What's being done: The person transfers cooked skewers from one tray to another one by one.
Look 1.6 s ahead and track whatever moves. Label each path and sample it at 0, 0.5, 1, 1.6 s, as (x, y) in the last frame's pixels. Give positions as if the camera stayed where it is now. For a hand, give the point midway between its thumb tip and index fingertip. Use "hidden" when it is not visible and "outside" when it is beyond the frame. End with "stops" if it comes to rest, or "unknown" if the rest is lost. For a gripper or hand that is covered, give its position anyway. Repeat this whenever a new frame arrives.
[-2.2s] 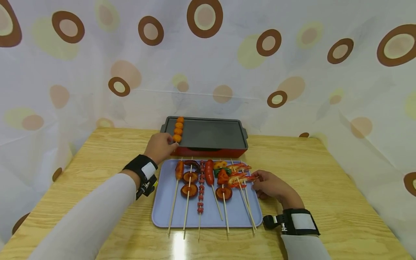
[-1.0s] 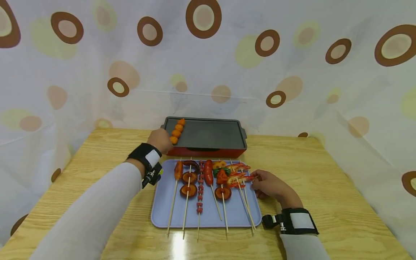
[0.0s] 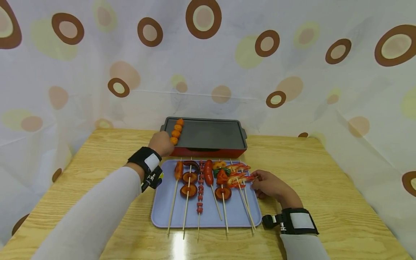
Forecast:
skewer of orange meatballs: (177, 131) (175, 129) (172, 134) (172, 152)
left hand: (175, 148) (173, 150) (173, 157) (173, 177)

